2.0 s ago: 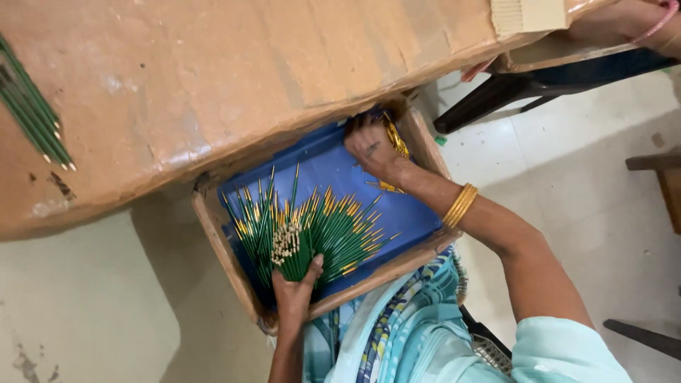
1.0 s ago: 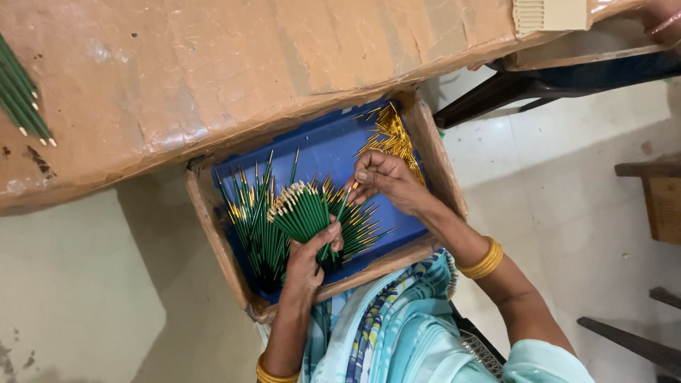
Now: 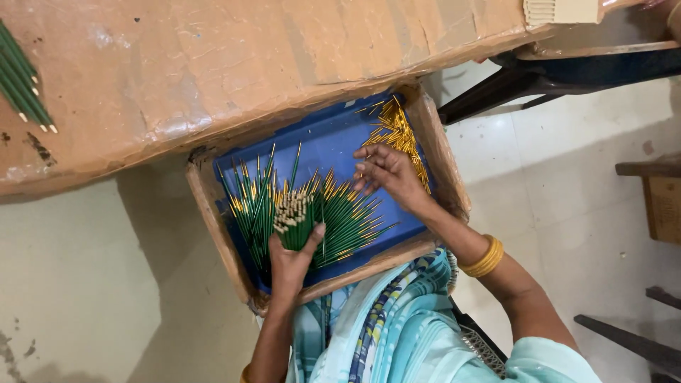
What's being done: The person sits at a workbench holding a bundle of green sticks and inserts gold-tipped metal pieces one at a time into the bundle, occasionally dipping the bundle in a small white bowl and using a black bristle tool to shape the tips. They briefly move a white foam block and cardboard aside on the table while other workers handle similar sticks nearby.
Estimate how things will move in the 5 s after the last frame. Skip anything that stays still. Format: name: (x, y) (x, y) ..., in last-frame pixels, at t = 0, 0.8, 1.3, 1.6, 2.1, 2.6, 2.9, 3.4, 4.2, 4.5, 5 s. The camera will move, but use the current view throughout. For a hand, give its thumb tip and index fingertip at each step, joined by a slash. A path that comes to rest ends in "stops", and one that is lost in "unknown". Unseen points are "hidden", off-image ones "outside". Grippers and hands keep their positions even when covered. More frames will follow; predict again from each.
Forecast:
bundle of green sticks: (295, 221) (317, 217) (311, 221) (303, 217) (311, 218) (291, 229) (292, 222) (305, 214) (293, 226) (295, 213) (310, 218)
single green stick: hidden hidden (333, 227) (337, 216) (345, 217) hidden hidden hidden hidden hidden hidden
single green stick: hidden hidden hidden hidden hidden hidden (322, 218) (346, 213) hidden hidden hidden
left hand: (322, 230)/(316, 225) (342, 235)/(334, 222) (337, 236)/(334, 235) (335, 230)/(332, 223) (345, 228)/(338, 223) (319, 241)/(314, 239) (326, 235)/(319, 223) (334, 232)/(334, 225) (320, 237)/(314, 228) (329, 225)/(327, 215) (340, 224)/(332, 214)
right hand: (362, 165)/(356, 157) (363, 174)/(361, 178) (370, 178)/(368, 178) (368, 180)/(367, 181) (352, 195)/(356, 196) (365, 157)/(360, 146) (349, 158)/(350, 152) (359, 183)/(360, 186) (363, 135)/(359, 128) (356, 166)/(355, 166) (353, 182)/(357, 186)

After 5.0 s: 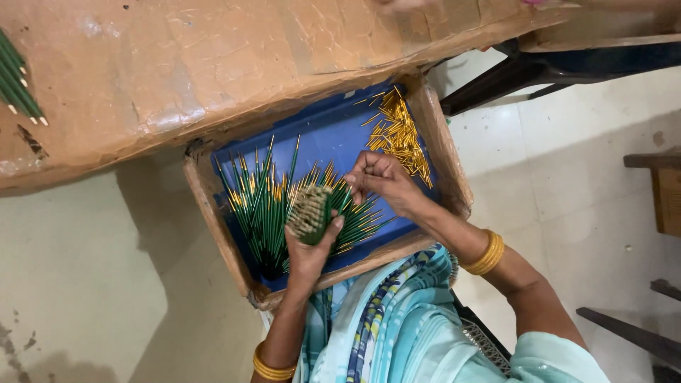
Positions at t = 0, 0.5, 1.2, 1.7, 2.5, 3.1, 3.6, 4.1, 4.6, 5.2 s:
bundle of green sticks: (310, 214) (293, 227) (305, 211) (307, 231) (297, 212) (312, 225) (291, 217) (318, 230) (289, 221) (300, 207)
left hand: (339, 219)/(331, 210) (319, 239)/(314, 236) (338, 224)/(336, 217) (323, 237)/(309, 224) (330, 224)/(328, 216) (330, 228)/(322, 215) (325, 223)/(320, 219) (318, 243)/(306, 217) (315, 235)/(311, 230) (331, 220)/(331, 214)
right hand: (351, 178)/(356, 181) (371, 142)/(370, 133) (364, 171)/(363, 176) (363, 145)/(351, 133) (358, 167)/(357, 169) (339, 176)/(344, 181) (339, 177)/(345, 179) (381, 136)/(378, 131) (372, 116)/(369, 103) (363, 159)/(362, 162)

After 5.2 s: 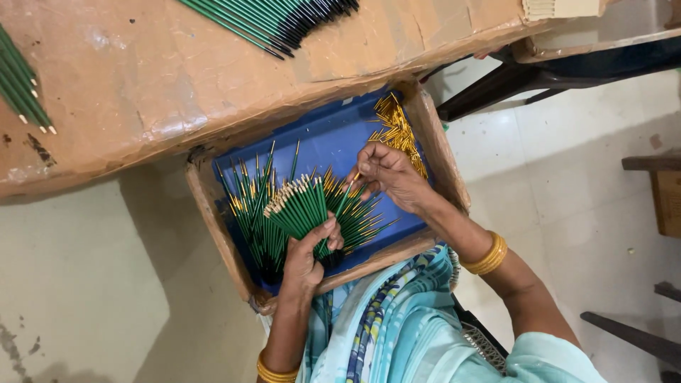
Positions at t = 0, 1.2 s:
bundle of green sticks: (301, 211) (328, 223)
right hand: (363, 163)/(362, 166) (351, 169)/(357, 174)

